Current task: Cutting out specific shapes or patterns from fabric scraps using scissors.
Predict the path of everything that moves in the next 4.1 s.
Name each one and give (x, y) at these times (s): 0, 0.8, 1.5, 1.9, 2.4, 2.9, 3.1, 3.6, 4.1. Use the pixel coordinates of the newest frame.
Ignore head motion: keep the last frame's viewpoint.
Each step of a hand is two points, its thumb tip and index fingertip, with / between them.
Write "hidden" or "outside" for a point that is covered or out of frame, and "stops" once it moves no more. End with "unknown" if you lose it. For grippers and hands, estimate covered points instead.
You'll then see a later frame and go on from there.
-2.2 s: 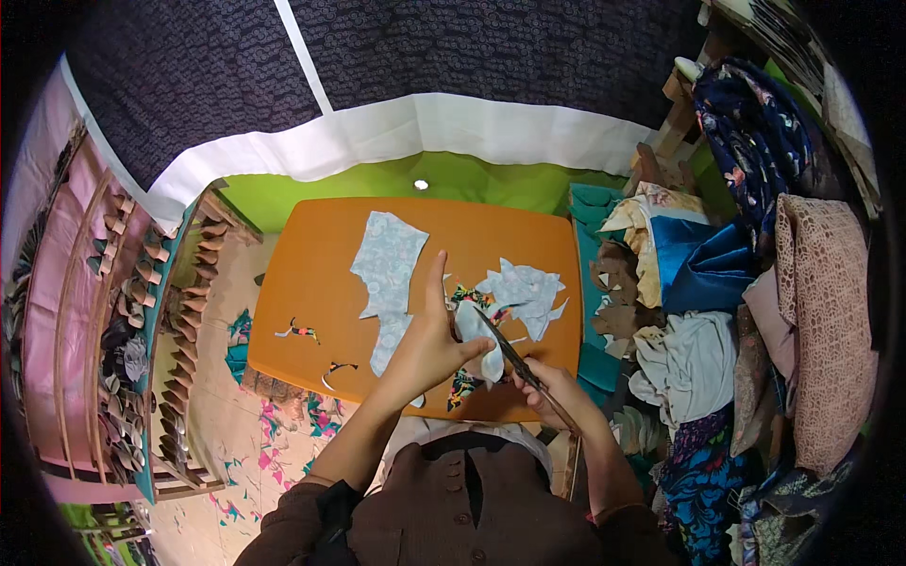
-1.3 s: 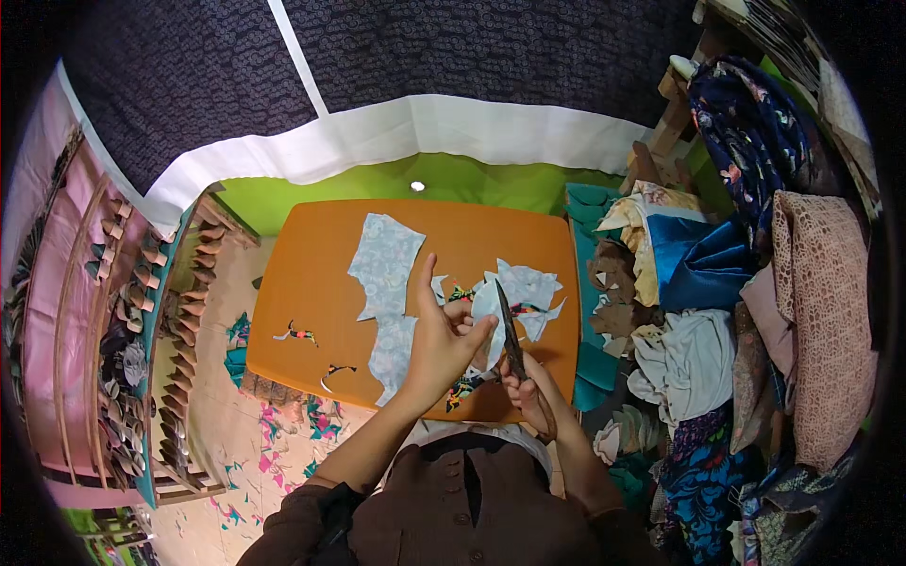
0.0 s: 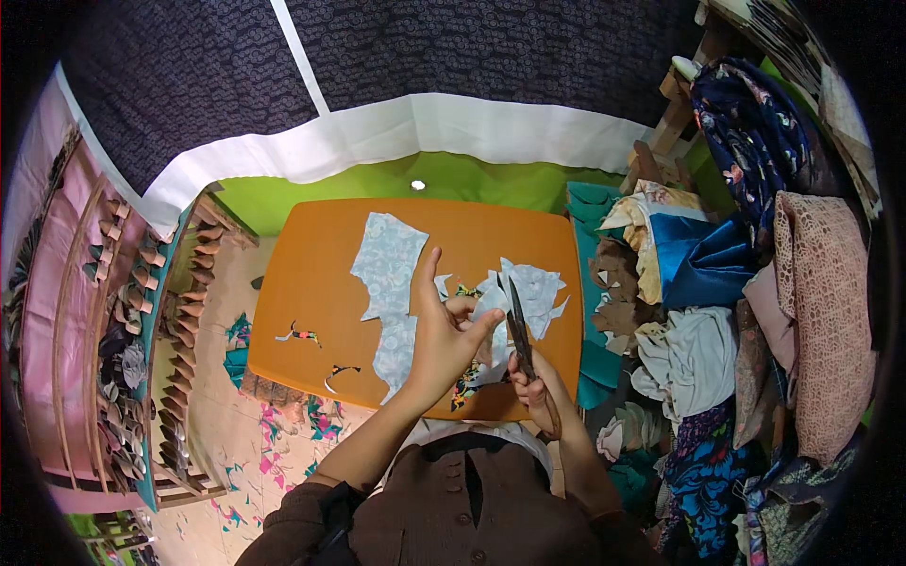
large metal scissors: (524, 354) (518, 357) (521, 355) (518, 355) (509, 357) (493, 339) (480, 332) (464, 311) (481, 288)
small pale blue fabric piece: (493, 320) (490, 340) (494, 352) (492, 354) (482, 355) (447, 323) (431, 327) (437, 359) (417, 332)
left hand: (497, 317)/(437, 257) (499, 325)/(450, 258) (501, 334)/(473, 253) (498, 339)/(471, 257) (484, 344)/(453, 261) (446, 315)/(427, 272) (425, 309)/(414, 278) (415, 370)/(418, 362) (415, 332)/(414, 331)
right hand: (530, 369)/(510, 370) (525, 369)/(506, 373) (531, 370)/(512, 378) (529, 366)/(510, 373) (524, 375)/(501, 372) (469, 357)/(472, 348) (443, 355)/(461, 339) (454, 341)/(454, 324) (449, 294)/(463, 294)

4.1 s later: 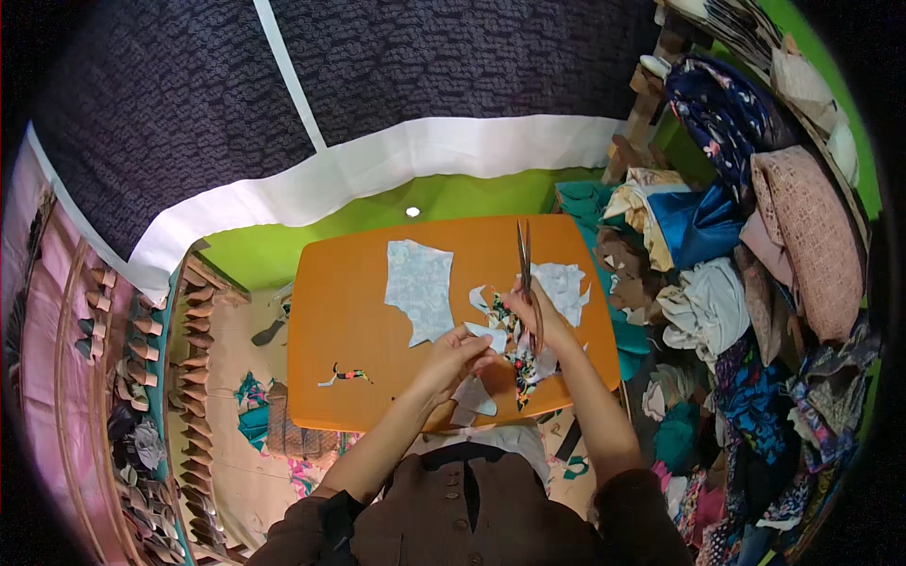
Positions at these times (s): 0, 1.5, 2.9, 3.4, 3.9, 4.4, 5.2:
large metal scissors: (528, 287) (507, 340) (510, 343) (513, 344) (513, 346) (511, 348) (534, 320)
small pale blue fabric piece: (488, 338) (475, 293) (469, 289) (475, 293) (478, 304) (478, 310) (492, 338)
left hand: (488, 338)/(483, 339) (486, 302)/(470, 309) (494, 311)/(469, 278) (492, 310)/(463, 284) (491, 320)/(474, 296) (491, 329)/(473, 291) (505, 361)/(484, 320)
right hand: (502, 299)/(511, 297) (511, 358)/(498, 356) (509, 360)/(507, 361) (515, 359)/(505, 363) (513, 362)/(507, 358) (509, 361)/(503, 363) (510, 319)/(517, 316)

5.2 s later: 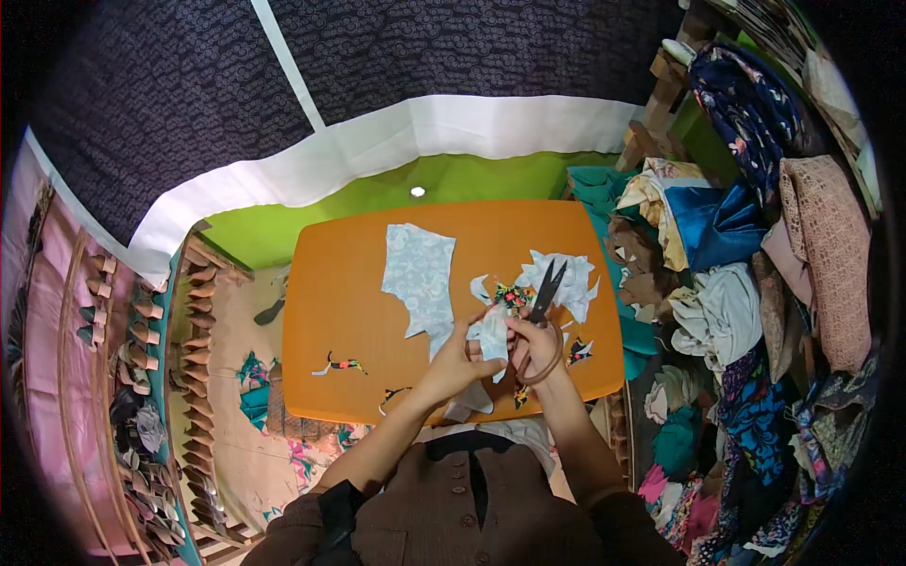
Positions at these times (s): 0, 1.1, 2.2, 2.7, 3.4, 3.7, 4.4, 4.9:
large metal scissors: (538, 318) (535, 331) (508, 370) stops
small pale blue fabric piece: (491, 335) (468, 324) (477, 340) (478, 339) (481, 339) (476, 336) (479, 337) (484, 336)
left hand: (504, 362)/(484, 315) (459, 315)/(473, 314) (485, 352)/(457, 282) (488, 353)/(458, 282) (489, 351)/(457, 280) (486, 350)/(453, 278) (491, 350)/(457, 282) (486, 334)/(453, 288)
right hand: (512, 315)/(519, 313) (527, 339)/(517, 335) (518, 380)/(498, 388) (531, 383)/(494, 383) (527, 386)/(501, 394) (524, 375)/(503, 395) (523, 376)/(505, 391) (509, 386)/(494, 380)

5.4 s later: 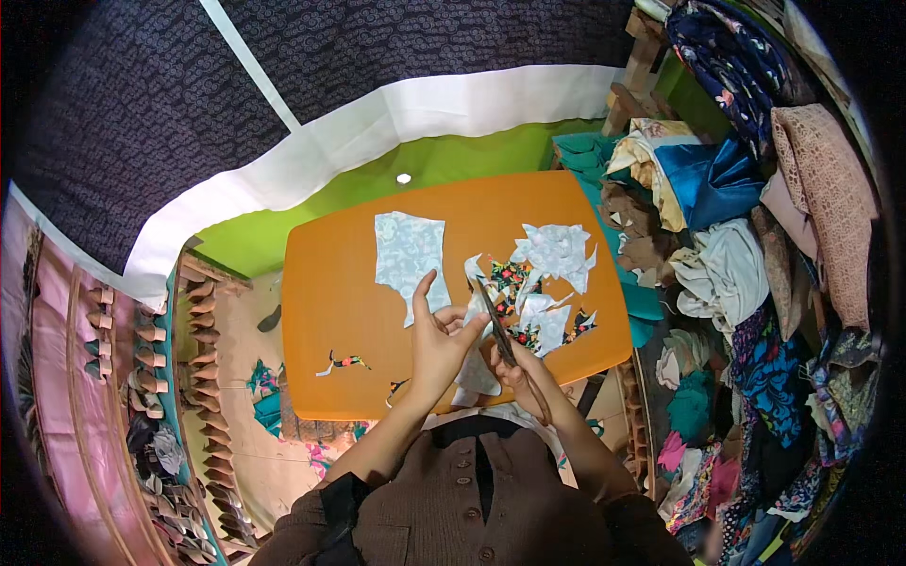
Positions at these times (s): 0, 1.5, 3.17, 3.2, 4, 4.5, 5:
small pale blue fabric piece: (478, 317) (482, 303) (466, 300) (465, 300) (467, 304) (465, 306) (487, 344)
left hand: (485, 316)/(436, 275) (488, 314)/(488, 314) (474, 314)/(479, 326) (474, 314)/(478, 327) (475, 304)/(472, 302) (472, 313)/(472, 313) (481, 315)/(476, 312)
right hand: (508, 364)/(496, 361) (512, 361)/(486, 334) (512, 356)/(481, 341) (510, 355)/(481, 343) (493, 364)/(491, 337) (482, 371)/(492, 345) (514, 345)/(483, 348)

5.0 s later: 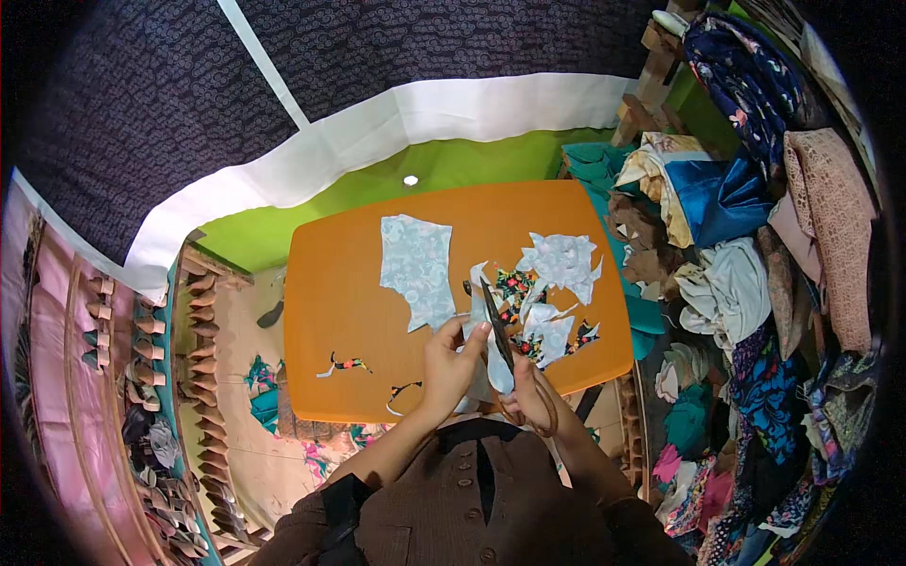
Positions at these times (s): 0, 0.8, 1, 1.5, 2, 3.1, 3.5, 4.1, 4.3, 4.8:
small pale blue fabric piece: (493, 354) (478, 311) (476, 311) (479, 317) (479, 315) (474, 310) (477, 316) (472, 317) (482, 325) (481, 329)
left hand: (487, 326)/(482, 322) (482, 322)/(481, 321) (480, 324)/(479, 323) (485, 329)/(483, 326) (490, 333)/(485, 332) (487, 328)/(476, 346) (491, 335)/(478, 349) (486, 327)/(476, 337) (490, 331)/(483, 335) (491, 331)/(488, 334)
right hand: (519, 356)/(488, 357) (512, 367)/(497, 375) (505, 377)/(497, 370) (513, 367)/(497, 378) (512, 366)/(498, 372) (517, 373)/(499, 377) (526, 370)/(496, 375) (514, 377)/(499, 377) (521, 376)/(500, 373) (532, 365)/(501, 378)

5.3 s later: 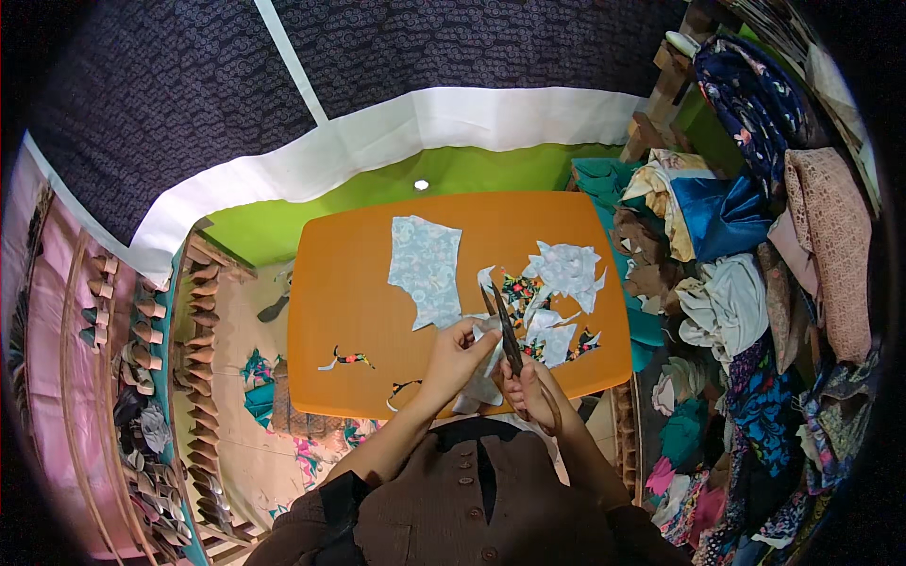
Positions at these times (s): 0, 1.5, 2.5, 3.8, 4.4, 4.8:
small pale blue fabric piece: (487, 334) (480, 325) (477, 339) (485, 354) stops
left hand: (497, 331)/(494, 335) (494, 323)/(486, 325) (488, 339)/(471, 345) (489, 336)/(476, 353) (495, 342)/(483, 359) (497, 341)/(487, 359)
right hand: (528, 365)/(506, 375) (515, 374)/(505, 371) (522, 373)/(503, 373) (507, 375)/(508, 372) (505, 382)/(505, 375) (515, 377)/(506, 373)

